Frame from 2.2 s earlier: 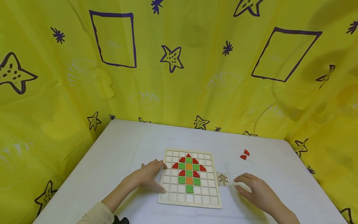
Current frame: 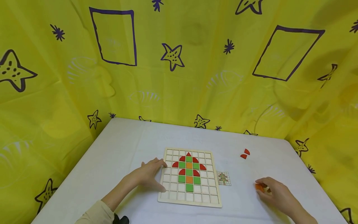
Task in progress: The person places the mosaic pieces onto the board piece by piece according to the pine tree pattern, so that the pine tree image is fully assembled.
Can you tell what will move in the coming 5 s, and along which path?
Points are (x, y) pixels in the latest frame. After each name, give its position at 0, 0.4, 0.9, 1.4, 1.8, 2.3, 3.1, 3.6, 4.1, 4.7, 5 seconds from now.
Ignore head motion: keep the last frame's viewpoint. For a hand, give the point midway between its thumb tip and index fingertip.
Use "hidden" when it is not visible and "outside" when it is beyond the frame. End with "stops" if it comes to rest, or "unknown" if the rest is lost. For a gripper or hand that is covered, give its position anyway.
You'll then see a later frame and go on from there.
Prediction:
orange square tile: (260, 187) (250, 185) (234, 183) (217, 186) (204, 191) (193, 197) (189, 196) stops
right hand: (259, 189) (249, 187) (234, 185) (217, 188) (204, 194) (193, 200) (191, 200) (210, 193) (231, 186) (243, 176) (245, 167)

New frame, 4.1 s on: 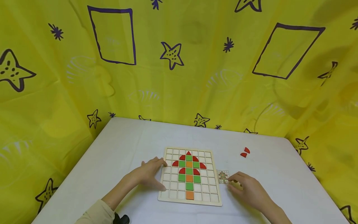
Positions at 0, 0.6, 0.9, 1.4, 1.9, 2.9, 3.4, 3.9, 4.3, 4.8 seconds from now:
red quarter-circle tile: (244, 154) (244, 154) (244, 154) (244, 154) (244, 155) (242, 160) (236, 165) (224, 171) (214, 177) (206, 180)
right hand: (231, 185) (243, 174) (245, 165) (246, 158) (246, 158) (242, 164) (236, 167) (224, 174) (214, 180) (205, 183)

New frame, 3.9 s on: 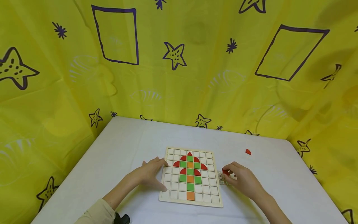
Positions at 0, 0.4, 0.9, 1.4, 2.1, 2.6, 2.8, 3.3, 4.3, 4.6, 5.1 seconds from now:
red quarter-circle tile: (225, 172) (215, 178) (207, 181) stops
red quarter-circle tile: (248, 152) (248, 152) (248, 152) (248, 152) (248, 152) (248, 152) (248, 152) (248, 152) (246, 159) (243, 161) (242, 165)
right hand: (225, 175) (215, 181) (206, 184) (204, 183) (221, 176) (241, 162) (246, 158) (248, 153) (245, 162) (243, 164) (244, 169)

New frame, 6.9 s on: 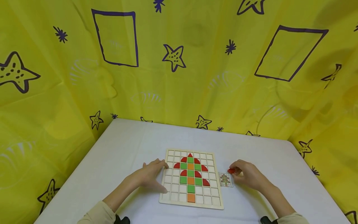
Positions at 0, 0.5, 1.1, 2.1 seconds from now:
red quarter-circle tile: (232, 171) (218, 171) (200, 172) (176, 179)
right hand: (235, 174) (222, 174) (203, 175) (180, 182)

